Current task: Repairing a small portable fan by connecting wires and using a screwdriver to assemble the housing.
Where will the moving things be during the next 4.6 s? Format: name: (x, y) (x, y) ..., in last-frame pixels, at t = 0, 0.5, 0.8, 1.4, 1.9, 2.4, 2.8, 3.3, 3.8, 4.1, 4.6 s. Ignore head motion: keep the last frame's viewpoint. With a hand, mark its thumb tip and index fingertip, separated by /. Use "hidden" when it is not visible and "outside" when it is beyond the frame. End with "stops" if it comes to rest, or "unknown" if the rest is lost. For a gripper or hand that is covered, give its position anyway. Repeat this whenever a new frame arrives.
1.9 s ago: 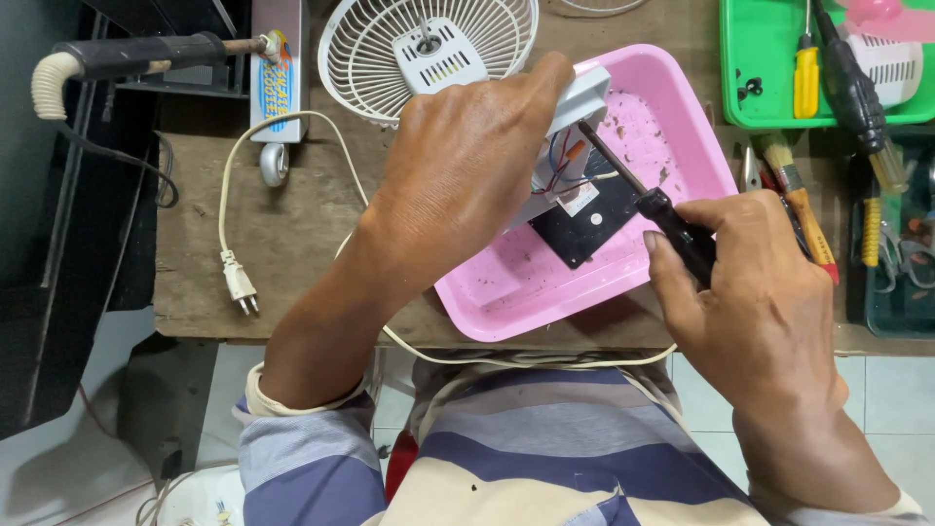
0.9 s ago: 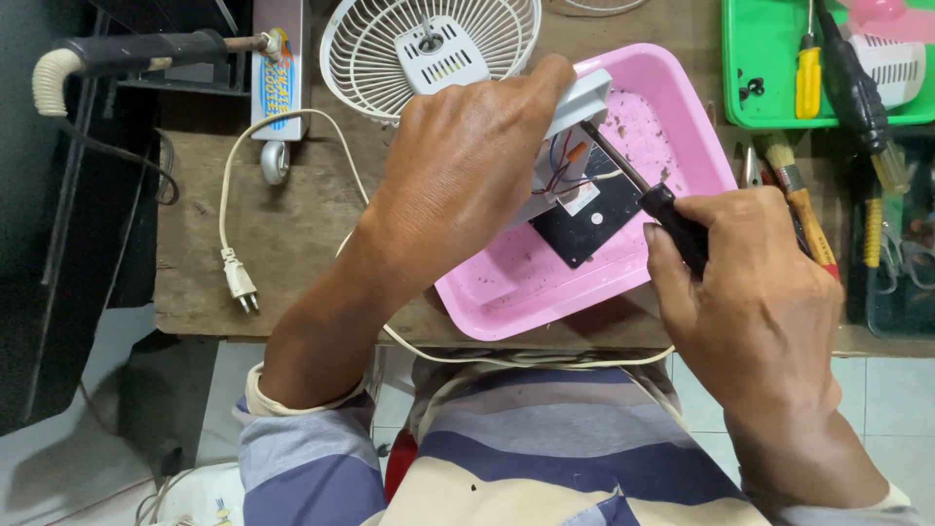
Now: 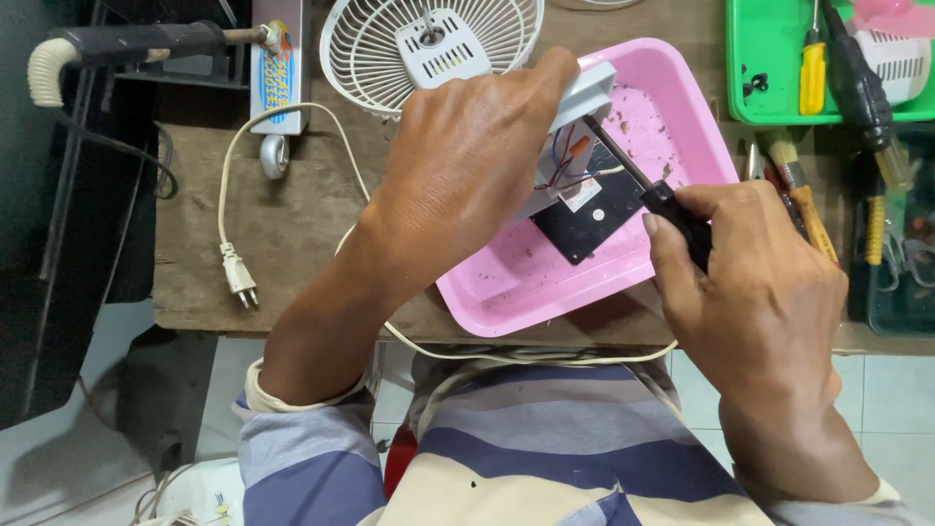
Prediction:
black-handled screwdriver: (656, 196) (660, 191) (653, 196) (648, 200) (663, 216) (662, 220) (664, 204) (661, 198) (653, 200) (648, 202) (644, 204)
left hand: (522, 119)/(540, 104) (521, 119)/(540, 103) (525, 119)/(541, 97) (525, 119)/(540, 100) (517, 145)/(521, 106) (527, 138)/(514, 108) stops
right hand: (659, 217)/(687, 198) (664, 212)/(688, 194) (657, 221)/(677, 197) (646, 228)/(675, 192) (673, 259)/(693, 223) (675, 256)/(708, 241) (672, 242)/(703, 226) (672, 236)/(702, 219) (660, 243)/(685, 224) (667, 245)/(683, 216) (651, 251)/(678, 222)

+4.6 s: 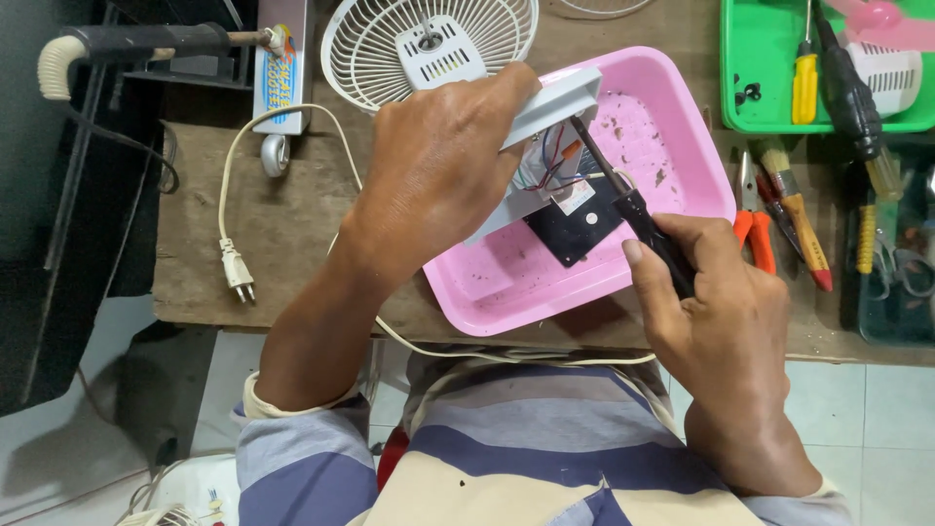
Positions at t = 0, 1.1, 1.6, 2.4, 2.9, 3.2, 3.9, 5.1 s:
black-handled screwdriver: (631, 206) (713, 203) (749, 157) (628, 127) (627, 123) (637, 114) (641, 115) (673, 94)
small white fan: (527, 143) (531, 131) (505, 136) (505, 136) (505, 136) (523, 128) (523, 133) (524, 141)
left hand: (511, 139)/(510, 112) (531, 155)/(521, 99) (336, 201)/(358, 241) (697, 394)/(686, 438) (503, 155)/(489, 106) (514, 121)/(505, 85) (531, 119)/(508, 93) (529, 122)/(510, 92)
right hand: (637, 252)/(665, 224) (734, 253)/(713, 219) (695, 167)/(700, 182) (614, 138)/(636, 129) (630, 140)/(643, 128) (635, 125)/(643, 120) (628, 117)/(643, 120) (642, 97)/(643, 96)

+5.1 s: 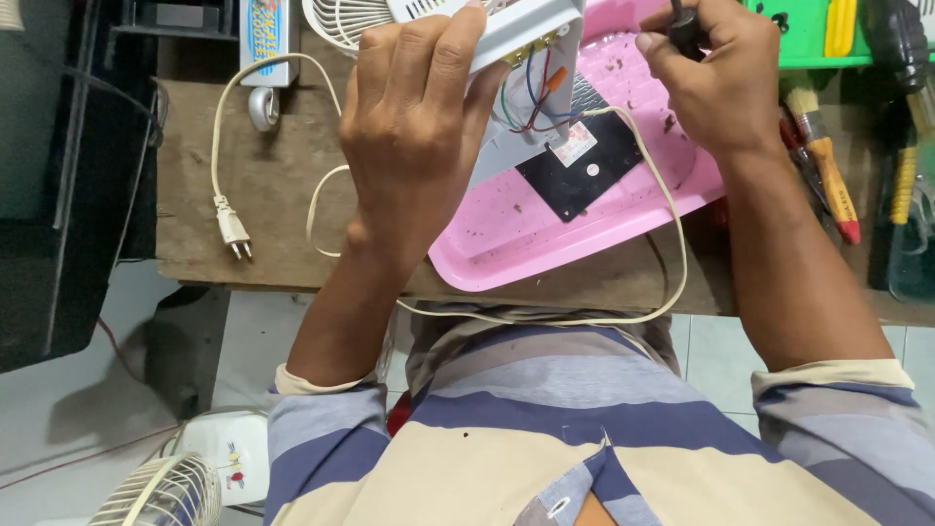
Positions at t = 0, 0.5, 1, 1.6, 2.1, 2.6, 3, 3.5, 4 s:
black-handled screwdriver: (682, 25) (673, 97) (598, 162) (603, 225) (593, 234) (593, 246) (598, 240) (616, 225) (616, 192)
small white fan: (500, 70) (478, 62) stops
small screw: hidden hidden (536, 171) (511, 180) (504, 196) (499, 218) (506, 209) (517, 166) (530, 88)
left hand: (502, 47)/(478, 9) (568, 160)/(565, 136) (529, 183)/(525, 170) (498, 196)/(501, 174) (494, 207)/(502, 188) (491, 220)/(508, 208) (499, 210)/(513, 200) (503, 163)/(521, 159) (523, 104)/(549, 91)
right hand: (648, 31)/(649, 29) (606, 121)/(610, 112) (581, 189)/(549, 162) (608, 248)/(597, 203) (597, 258)/(585, 211) (600, 267)/(602, 234) (614, 264)/(608, 232) (648, 279)/(654, 243) (632, 235)/(648, 215)

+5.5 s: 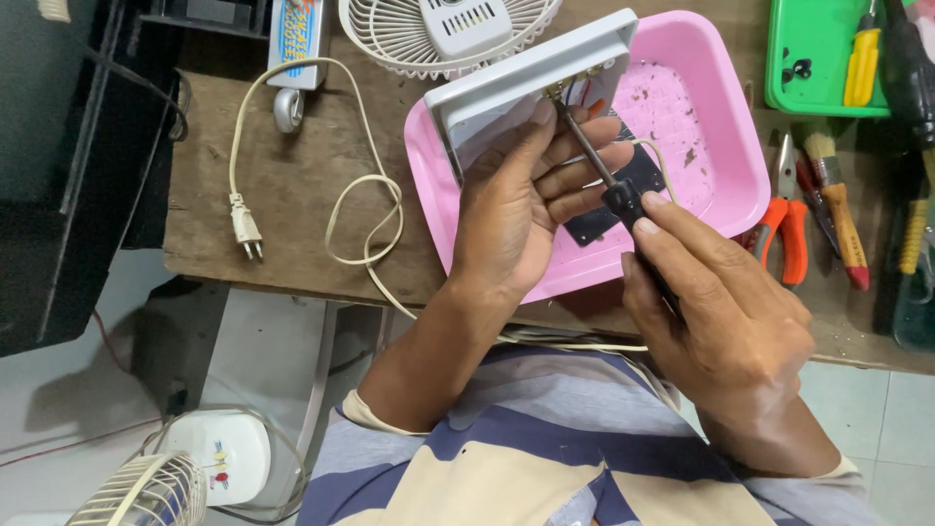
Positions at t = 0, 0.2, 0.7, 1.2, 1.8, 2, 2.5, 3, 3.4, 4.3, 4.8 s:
black-handled screwdriver: (621, 199) (622, 196) (620, 194) (618, 193) (626, 196) (632, 194) (640, 194) (640, 189) (629, 196) (710, 194) (759, 197)
small white fan: (522, 95) (522, 95) (522, 95) (534, 93) (535, 96) (536, 96) (538, 93) (539, 93) (542, 98) (540, 80) (593, 80)
left hand: (547, 108)/(591, 109) (546, 127)/(595, 122) (522, 128)/(479, 55) (566, 105)/(523, 38) (557, 115)/(525, 56) (558, 118)/(524, 56) (543, 107)/(528, 57) (507, 90)/(528, 69) (500, 91)/(526, 75) (584, 78)/(575, 102) (588, 72)/(575, 82)
right hand: (632, 249)/(640, 225) (632, 247)/(643, 219) (629, 253)/(634, 222) (622, 260)/(630, 224) (632, 244)/(658, 225) (636, 234)/(669, 222) (640, 239)/(685, 206) (645, 229)/(682, 201) (631, 235)/(658, 207) (727, 218)/(755, 194) (783, 216)/(804, 195)

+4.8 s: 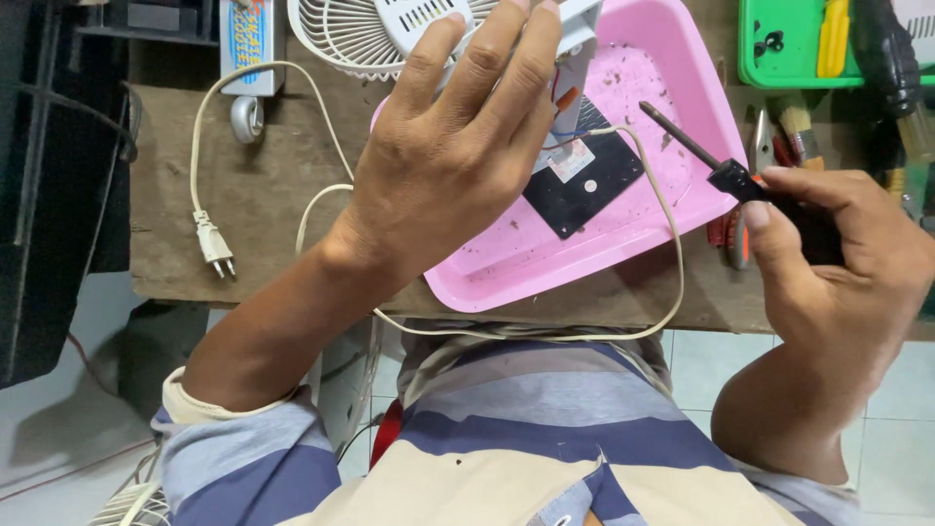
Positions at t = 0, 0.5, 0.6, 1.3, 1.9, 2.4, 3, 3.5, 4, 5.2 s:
black-handled screwdriver: (732, 180) (732, 185) (735, 187) (747, 192) (738, 195) (718, 221) (616, 290) (609, 281) (612, 279) (627, 249)
small white fan: (555, 70) (554, 72) (557, 73) (483, 87) stops
small screw: hidden hidden hidden hidden hidden hidden hidden (518, 232) (521, 224) (553, 169)
left hand: (543, 66)/(533, 77) (541, 62)/(532, 81) (566, 73)/(545, 58) (591, 218)/(594, 244) (469, 242)/(493, 250) (498, 236)/(517, 240) (499, 230)/(505, 217) (507, 229)/(519, 217) (513, 229)/(523, 216) (545, 178)/(563, 164)
right hand: (757, 198)/(776, 175) (759, 206)/(774, 181) (764, 207)/(780, 180) (776, 210)/(790, 186) (770, 215)/(787, 192) (743, 242)/(757, 220) (637, 313)/(637, 292) (631, 304)/(632, 285) (631, 303)/(634, 286) (642, 285)/(654, 254)

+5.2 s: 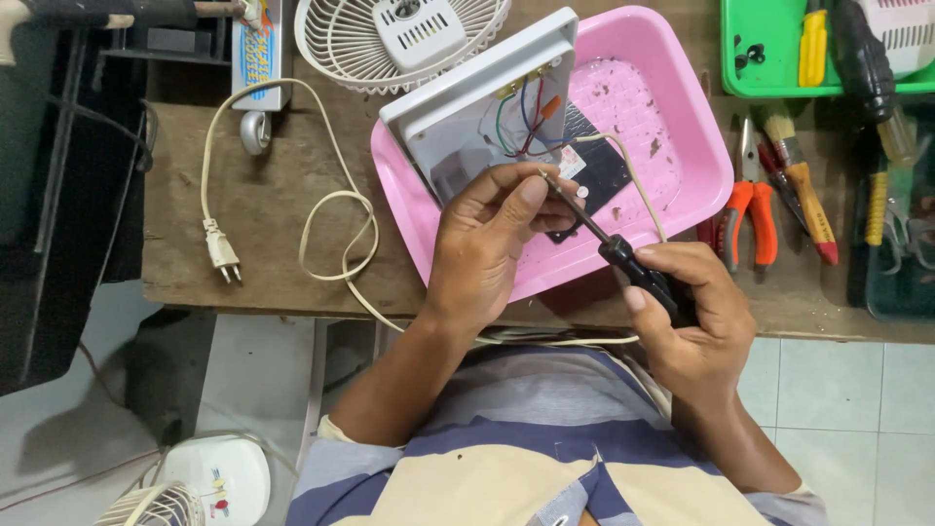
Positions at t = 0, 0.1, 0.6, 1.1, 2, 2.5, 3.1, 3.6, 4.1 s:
black-handled screwdriver: (617, 250) (616, 242) (599, 194) (592, 188) (583, 176) (574, 179) (586, 180) (586, 179) (579, 189)
small screw: (544, 174) (544, 162) (522, 105) (513, 101) (507, 97) hidden hidden hidden hidden
left hand: (536, 183)/(553, 169) (541, 174)/(559, 158) (452, 148)/(409, 123) (507, 97)/(468, 39) (491, 80)/(472, 48) (492, 75)/(469, 51) (489, 77)/(465, 54) (494, 81)/(467, 53) (484, 105)/(470, 64)
right hand: (632, 285)/(643, 255) (631, 278)/(647, 248) (615, 232)/(629, 202) (609, 226)/(623, 198) (608, 238)/(609, 213) (596, 240)/(615, 200) (594, 241)/(647, 193) (598, 231)/(640, 193) (580, 232)/(612, 200)

